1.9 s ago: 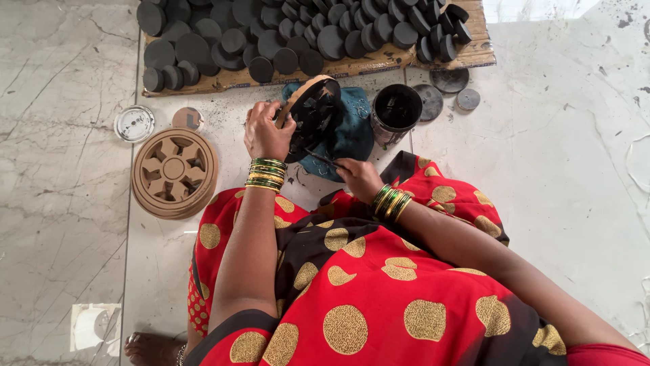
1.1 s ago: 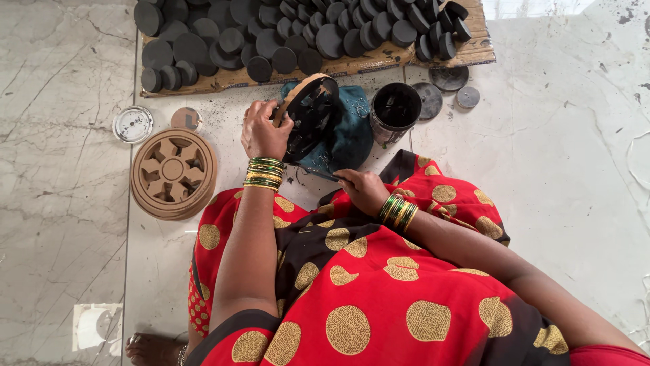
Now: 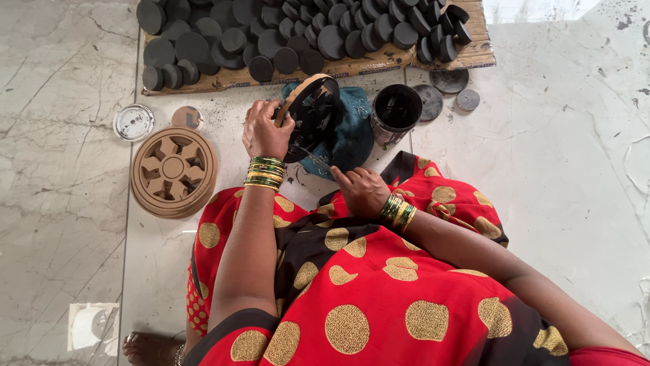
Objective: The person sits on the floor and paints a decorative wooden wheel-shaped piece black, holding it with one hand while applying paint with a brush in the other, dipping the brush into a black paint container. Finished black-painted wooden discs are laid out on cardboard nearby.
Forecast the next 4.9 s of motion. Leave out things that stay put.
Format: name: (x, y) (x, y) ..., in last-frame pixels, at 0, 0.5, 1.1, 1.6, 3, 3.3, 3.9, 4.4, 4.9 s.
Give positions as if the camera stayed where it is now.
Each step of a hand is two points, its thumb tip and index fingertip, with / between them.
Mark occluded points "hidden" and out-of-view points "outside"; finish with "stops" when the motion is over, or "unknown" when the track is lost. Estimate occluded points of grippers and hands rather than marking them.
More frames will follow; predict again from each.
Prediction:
thin paintbrush: (317, 160) (317, 164) (310, 157) (320, 162) (349, 136) (341, 152) (340, 134) (335, 141) (353, 128)
right hand: (341, 185)/(334, 166) (338, 184)/(330, 169) (331, 178)/(323, 163) (336, 168)/(337, 167) (358, 152)/(361, 146) (352, 168)/(348, 155) (356, 158)/(350, 140) (353, 158)/(345, 139) (369, 147)/(369, 136)

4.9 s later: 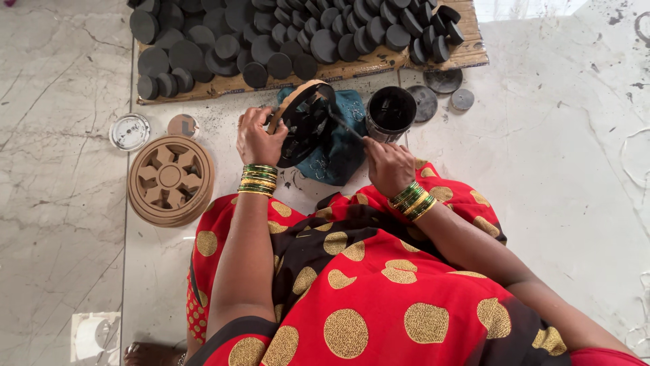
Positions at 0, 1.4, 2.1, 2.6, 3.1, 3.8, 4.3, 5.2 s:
thin paintbrush: (349, 130) (327, 127) (324, 132) (324, 150) (328, 148) (318, 158) (325, 167) (312, 175)
left hand: (281, 122)/(272, 111) (285, 122)/(276, 111) (270, 122)/(261, 111) (267, 123)/(256, 111) (265, 120)/(255, 111) (267, 120)/(257, 109) (267, 119)/(257, 109) (274, 120)/(266, 109)
right hand: (365, 150)/(365, 139) (352, 151)/(346, 133) (341, 152)/(340, 140) (341, 168)/(341, 158) (344, 167)/(345, 158) (339, 176)/(339, 164) (341, 183)/(342, 175) (334, 190)/(331, 177)

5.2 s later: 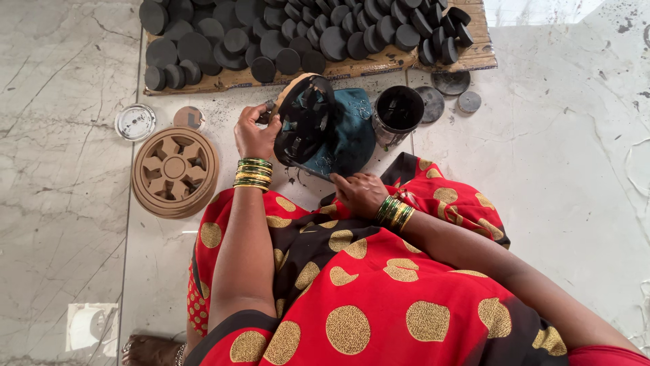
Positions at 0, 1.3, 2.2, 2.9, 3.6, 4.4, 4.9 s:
thin paintbrush: (316, 172) (316, 176) (332, 127) (321, 145) (317, 141) (313, 166) (313, 127)
right hand: (337, 188)/(334, 175) (338, 193)/(336, 176) (351, 153)/(352, 137) (346, 171)/(344, 154) (341, 168)/(340, 151) (335, 188)/(332, 171) (348, 143)/(345, 129)

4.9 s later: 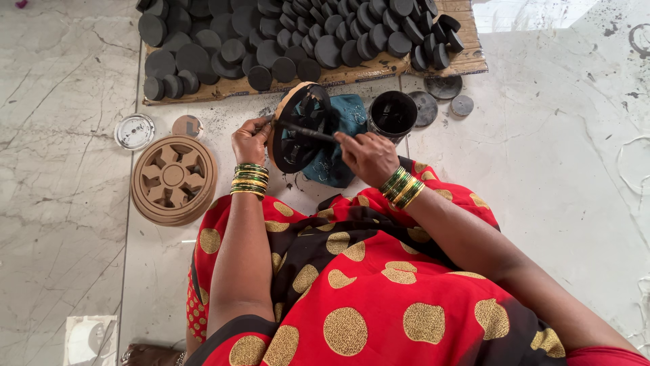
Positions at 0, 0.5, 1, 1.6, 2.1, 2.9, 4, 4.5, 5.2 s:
thin paintbrush: (310, 132) (326, 118) (332, 116) (347, 118) (338, 123) (343, 120) (334, 117) (330, 118) (329, 132)
right hand: (344, 147)/(341, 134) (347, 144)/(348, 131) (349, 142)/(351, 130) (355, 130)/(355, 123) (349, 141)/(350, 133) (356, 135)/(356, 127) (349, 138)/(350, 126) (346, 145)/(344, 124) (354, 168)/(343, 144)

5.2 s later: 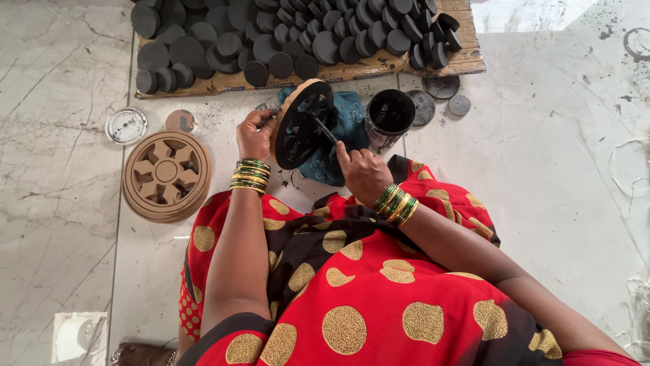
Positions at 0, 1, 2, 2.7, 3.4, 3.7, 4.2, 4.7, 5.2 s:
thin paintbrush: (326, 130) (308, 145) (337, 133) (342, 133) (349, 124) (347, 129) (346, 132) (343, 126) (401, 110)
left hand: (278, 116)/(279, 108) (275, 114)/(274, 104) (276, 114)/(276, 104) (277, 115)/(276, 105) (283, 129)/(284, 118) (269, 138)/(267, 120) (273, 139)/(267, 126) (274, 142)/(265, 131) (276, 136)/(266, 126)
right hand: (350, 167)/(340, 142) (339, 177)/(326, 155) (351, 155)/(349, 138) (356, 150)/(355, 136) (366, 132)/(358, 130) (366, 139)/(357, 137) (364, 141)/(354, 140) (363, 142)/(355, 138) (417, 126)/(419, 121)

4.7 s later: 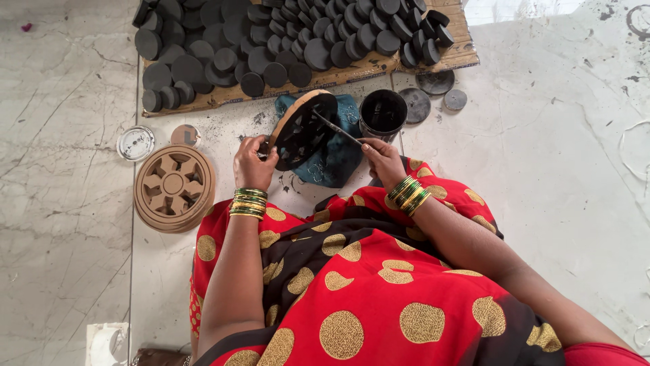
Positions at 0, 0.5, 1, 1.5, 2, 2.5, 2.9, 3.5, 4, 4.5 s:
black-painted wooden wheel: (303, 130) (302, 127) (298, 125) (289, 123) (300, 122) (313, 117) (311, 109) (311, 111) (316, 114) (308, 122)
thin paintbrush: (338, 129) (392, 109) (388, 134) (388, 134) hidden hidden hidden hidden hidden hidden
left hand: (275, 149)/(266, 138) (276, 142)/(266, 133) (269, 138)/(260, 129) (263, 133)/(253, 121) (280, 126)/(272, 113) (297, 124)/(287, 114) (283, 97)/(283, 92) (292, 107)/(285, 92) (308, 112)/(305, 100) (295, 126)/(289, 111)
right hand: (362, 143)/(355, 139) (414, 123)/(416, 118) (372, 173)/(363, 150) (322, 215)/(323, 206) (319, 243)/(315, 234) (323, 261)/(316, 254) (330, 250)/(322, 244) (345, 237)/(342, 230) (314, 247)/(314, 233) (295, 223)/(302, 202)

